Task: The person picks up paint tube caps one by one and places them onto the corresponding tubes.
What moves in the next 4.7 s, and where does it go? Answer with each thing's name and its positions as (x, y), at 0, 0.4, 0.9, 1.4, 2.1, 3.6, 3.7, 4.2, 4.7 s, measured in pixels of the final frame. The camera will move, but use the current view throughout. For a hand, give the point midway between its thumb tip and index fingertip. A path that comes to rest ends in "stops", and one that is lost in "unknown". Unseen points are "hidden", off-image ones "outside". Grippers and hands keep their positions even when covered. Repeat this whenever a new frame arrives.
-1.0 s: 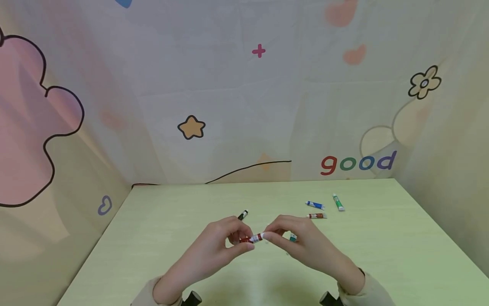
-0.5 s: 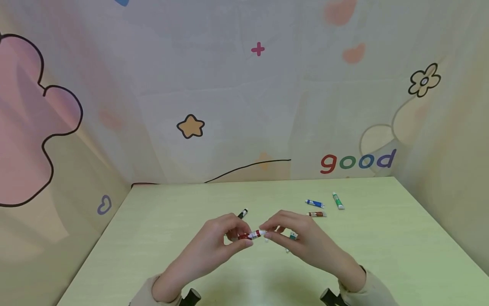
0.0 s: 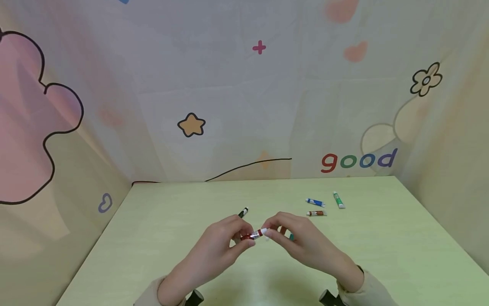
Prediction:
red paint tube: (251, 235) (251, 232) (252, 237) (252, 235) (219, 195) (199, 188) (198, 189) (200, 195) (201, 202)
dark green paint tube: (292, 237) (292, 237) (292, 237) (292, 237) (292, 237) (292, 237) (292, 237) (293, 245) (297, 248)
small white cap: (264, 230) (264, 227) (265, 232) (263, 229) (227, 185) (203, 184) (202, 186) (202, 191) (203, 199)
left hand: (256, 236) (255, 234) (257, 237) (254, 236) (226, 198) (205, 190) (204, 190) (205, 196) (206, 201)
right hand: (266, 229) (266, 228) (266, 230) (263, 227) (277, 214) (293, 239) (292, 240) (292, 246) (294, 247)

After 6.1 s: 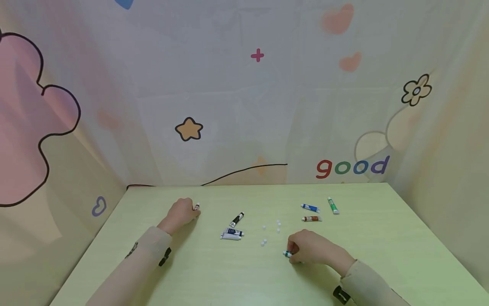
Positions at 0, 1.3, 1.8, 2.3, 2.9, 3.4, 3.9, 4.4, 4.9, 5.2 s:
dark green paint tube: (289, 254) (302, 232) (307, 228) (310, 227) (313, 225) (313, 222) (312, 207) (308, 206) (297, 217) (291, 223)
small white cap: (264, 227) (264, 227) (264, 227) (264, 227) (266, 226) (267, 221) (267, 194) (267, 190) (267, 210) (269, 218)
left hand: (202, 209) (217, 198) (245, 204) (262, 216) (270, 225) (269, 217) (270, 194) (269, 189) (270, 207) (271, 215)
right hand: (289, 250) (300, 231) (303, 227) (306, 226) (308, 224) (309, 221) (308, 206) (303, 204) (292, 214) (286, 220)

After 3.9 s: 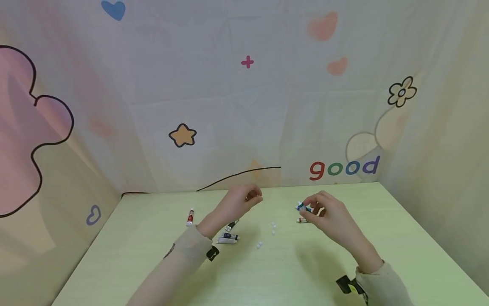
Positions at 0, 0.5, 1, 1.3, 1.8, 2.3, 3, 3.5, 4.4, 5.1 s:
dark green paint tube: (305, 207) (300, 207) (289, 217) (283, 224) (279, 229) (280, 231) (276, 235) (281, 232) (276, 238) (277, 241)
small white cap: (261, 196) (258, 192) (258, 211) (261, 219) (264, 224) (267, 227) (265, 232) (264, 228) (261, 233) (259, 238)
left hand: (263, 196) (261, 191) (262, 209) (264, 217) (266, 222) (269, 225) (268, 228) (265, 227) (265, 231) (262, 236)
right hand: (301, 207) (295, 205) (284, 215) (278, 221) (273, 227) (272, 228) (272, 231) (272, 227) (268, 234) (266, 236)

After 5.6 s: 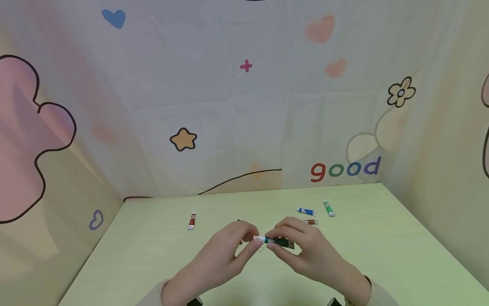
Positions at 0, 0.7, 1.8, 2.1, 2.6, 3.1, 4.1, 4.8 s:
dark green paint tube: (279, 241) (277, 243) (275, 243) (271, 237) (268, 238) (266, 236) (280, 218) (312, 194)
small white cap: (260, 239) (260, 241) (259, 240) (255, 233) (253, 234) (255, 231) (267, 212) (302, 184)
left hand: (262, 236) (262, 240) (261, 238) (257, 233) (258, 233) (258, 231) (253, 218) (242, 217)
right hand: (268, 238) (266, 239) (268, 237) (271, 236) (269, 235) (272, 235) (286, 218) (314, 196)

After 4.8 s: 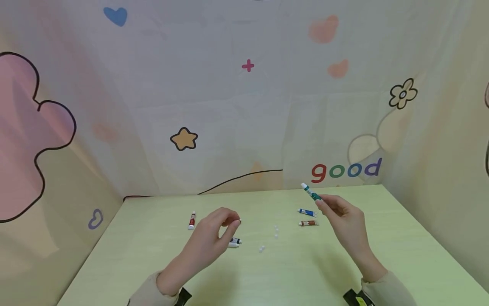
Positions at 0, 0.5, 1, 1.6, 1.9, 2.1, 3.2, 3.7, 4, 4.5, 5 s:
dark green paint tube: (313, 195) (327, 190) (338, 190) (341, 195) (337, 201) (337, 202) (336, 207) stops
small white cap: (303, 185) (318, 181) (332, 183) (336, 188) (333, 195) (333, 197) stops
left hand: (243, 218) (231, 220) (229, 224) (231, 230) (231, 232) (231, 232) (230, 235) (231, 236) stops
right hand: (315, 197) (327, 192) (337, 190) (339, 195) (337, 200) (336, 202) (337, 208) (339, 208) (338, 204) (332, 199) (319, 197)

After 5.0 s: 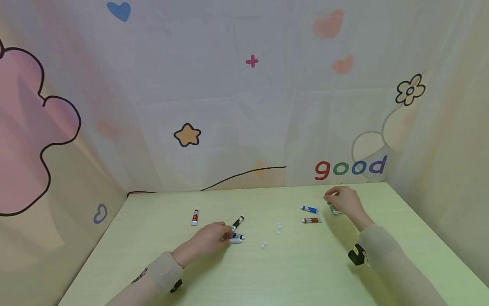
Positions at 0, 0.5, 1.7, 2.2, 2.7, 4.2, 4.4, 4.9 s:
white paint tube: (235, 241) (234, 242) (230, 245) (230, 245) (232, 245) (222, 199) (225, 201) (238, 210)
small white cap: (278, 224) (278, 224) (278, 224) (276, 225) (276, 225) (288, 187) (289, 189) (280, 200)
left hand: (234, 236) (234, 237) (231, 241) (232, 241) (233, 240) (227, 199) (229, 201) (240, 209)
right hand: (323, 195) (302, 199) (276, 220) (276, 223) (276, 223) (288, 184) (288, 186) (280, 197)

